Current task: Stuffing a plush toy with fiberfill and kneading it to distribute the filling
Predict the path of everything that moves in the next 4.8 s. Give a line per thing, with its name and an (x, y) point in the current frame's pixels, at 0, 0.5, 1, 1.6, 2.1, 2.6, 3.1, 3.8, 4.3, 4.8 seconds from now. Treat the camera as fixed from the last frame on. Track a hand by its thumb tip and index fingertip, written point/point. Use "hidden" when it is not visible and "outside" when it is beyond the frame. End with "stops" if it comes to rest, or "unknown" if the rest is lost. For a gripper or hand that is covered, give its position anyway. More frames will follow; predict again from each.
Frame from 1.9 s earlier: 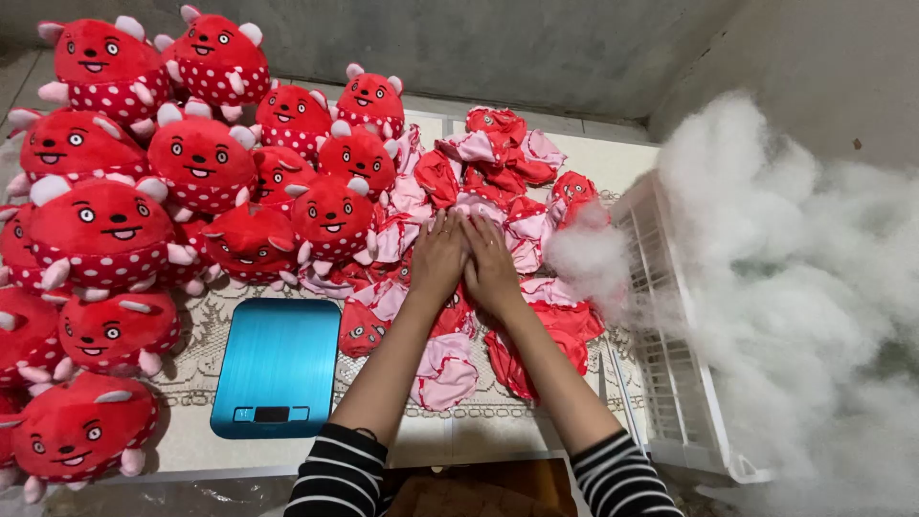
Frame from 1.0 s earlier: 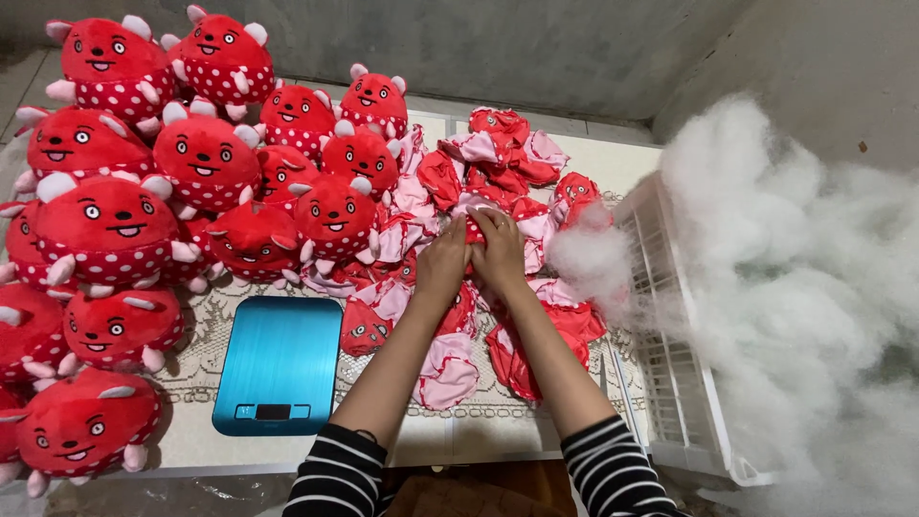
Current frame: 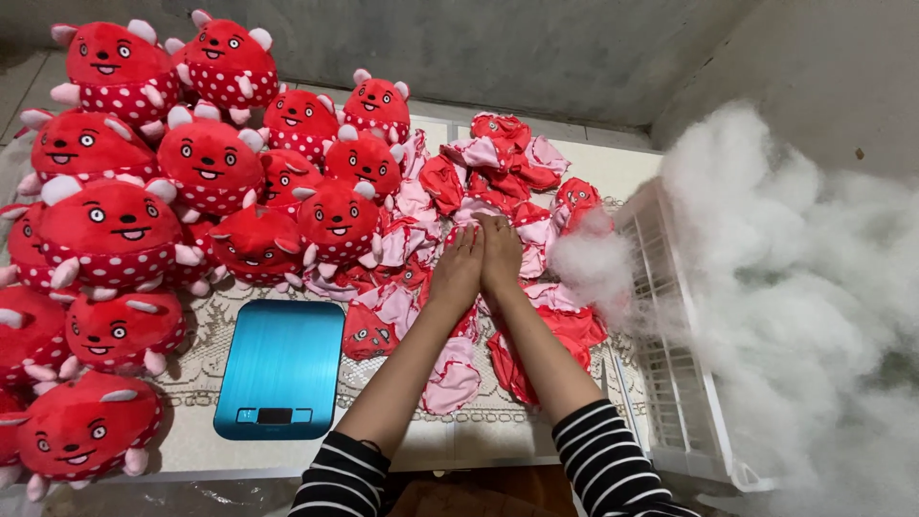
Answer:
left hand: (471, 260)/(481, 229) (467, 261)/(482, 218) (470, 257)/(480, 230) (462, 259)/(467, 224) (460, 258)/(467, 231) (463, 266)/(470, 239) (464, 265)/(468, 240) (463, 260)/(471, 244) (475, 269)/(477, 255) (472, 270)/(475, 254)
right hand: (477, 229)/(473, 213) (481, 256)/(477, 219) (477, 238)/(470, 216) (479, 260)/(475, 216) (473, 238)/(465, 216) (479, 246)/(474, 236) (487, 264)/(472, 245) (486, 269)/(475, 251) stops

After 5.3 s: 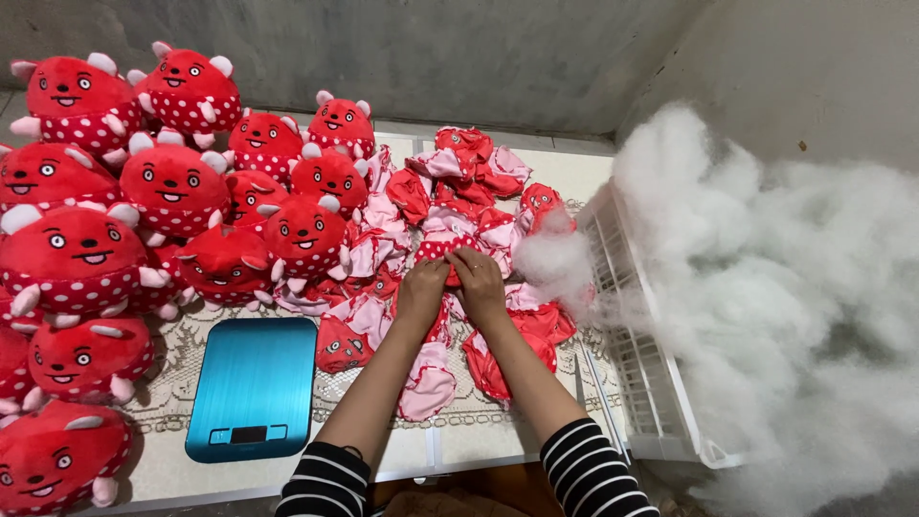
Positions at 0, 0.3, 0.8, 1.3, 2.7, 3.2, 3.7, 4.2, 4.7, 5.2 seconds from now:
left hand: (440, 275)/(448, 270) (444, 277)/(449, 253) (438, 272)/(448, 261) (443, 267)/(448, 250) (440, 269)/(444, 268) (439, 270)/(448, 255) (446, 267)/(445, 263) (434, 268)/(440, 253) stops
right hand: (455, 276)/(445, 253) (467, 274)/(462, 266) (459, 279)/(445, 247) (465, 272)/(454, 264) (463, 270)/(451, 259) (465, 269)/(449, 248) (468, 265)/(466, 270) (461, 274)/(448, 255) (455, 270)/(445, 251) (451, 265)/(452, 256)

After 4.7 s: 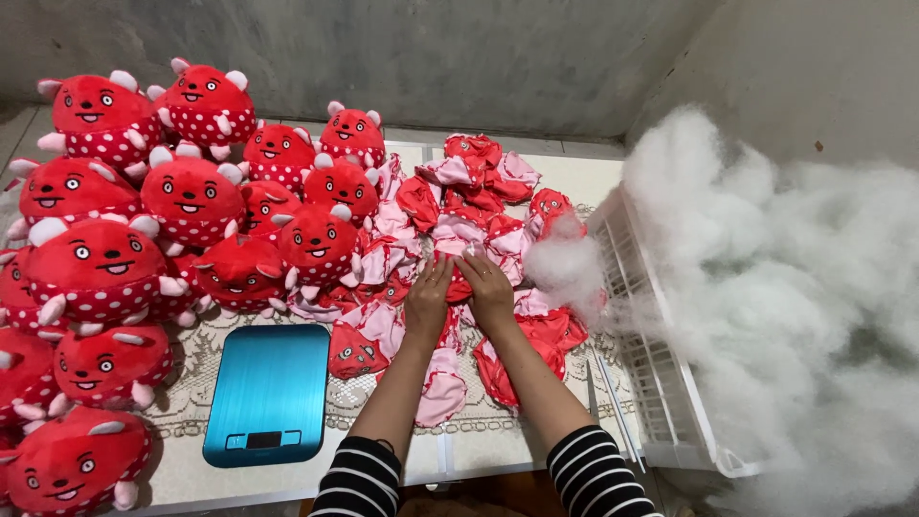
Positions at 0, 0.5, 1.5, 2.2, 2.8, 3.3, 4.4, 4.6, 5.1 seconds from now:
right hand: (463, 276)/(453, 257) (459, 271)/(460, 262) (469, 277)/(457, 261) (465, 273)/(454, 258) (461, 273)/(452, 263) (465, 280)/(452, 248) (466, 285)/(442, 246) (453, 258)/(440, 241) (469, 284)/(453, 247)

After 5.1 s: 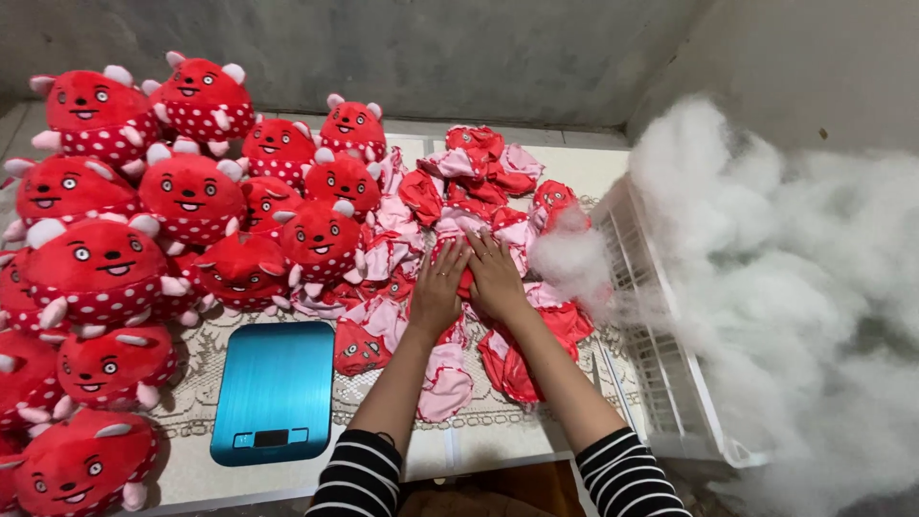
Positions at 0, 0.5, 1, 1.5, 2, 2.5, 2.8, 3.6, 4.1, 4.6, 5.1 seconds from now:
small clump of white fiberfill: (569, 258) (562, 248) (550, 268) (550, 262) (548, 268) (539, 259) (520, 262) (512, 264) (475, 238) (480, 256) (470, 256)
left hand: (454, 286)/(472, 247) (505, 265)/(509, 227) (534, 270)/(543, 259) (545, 260)/(550, 244) (530, 255)/(528, 258) (539, 271)/(534, 257) (517, 262)/(524, 250) (504, 251)/(504, 247) (485, 241)/(476, 230) (468, 259)/(478, 233) (458, 280)/(454, 243)
right hand: (475, 279)/(459, 242) (535, 273)/(552, 216) (548, 297)/(556, 239) (557, 266)/(552, 254) (574, 265)/(573, 263) (532, 293)/(537, 224) (517, 269)/(521, 258) (523, 255)/(509, 231) (523, 276)/(536, 258) (475, 266)/(478, 217) (465, 267)/(462, 259)

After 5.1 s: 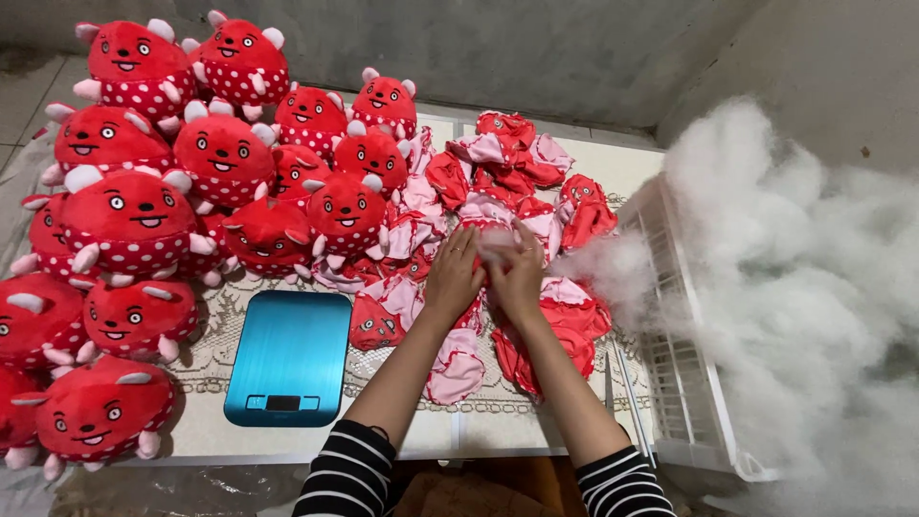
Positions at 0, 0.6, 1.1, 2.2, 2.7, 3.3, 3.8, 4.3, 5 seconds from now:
small clump of white fiberfill: (494, 244) (481, 263) hidden hidden hidden hidden hidden hidden hidden
right hand: (488, 255)/(486, 247) (482, 270)/(480, 263) (481, 245)/(477, 228) (482, 256)/(486, 240) (480, 230)/(469, 211) (495, 253)/(472, 220) (484, 234)/(471, 211) (489, 255)/(475, 224) (503, 258)/(476, 228)

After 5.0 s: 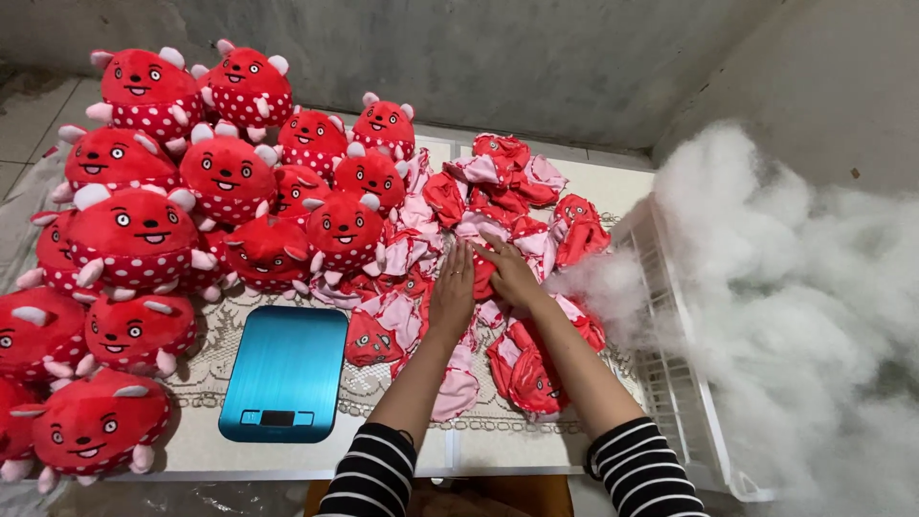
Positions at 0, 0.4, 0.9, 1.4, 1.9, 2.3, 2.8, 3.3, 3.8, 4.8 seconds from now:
left hand: (464, 289)/(471, 246) (468, 292)/(476, 255) (469, 291)/(480, 259) (470, 289)/(475, 270) (472, 292)/(484, 265) (474, 288)/(478, 272) (468, 287)/(474, 254) (470, 289)/(481, 257) stops
right hand: (496, 273)/(470, 244) (492, 253)/(474, 232) (497, 277)/(490, 265) (491, 282)/(484, 258) (494, 281)/(491, 277) (494, 290)/(484, 264) (484, 287)/(486, 274) (487, 272)/(488, 241) (481, 260)/(469, 228) (478, 309)/(479, 259)

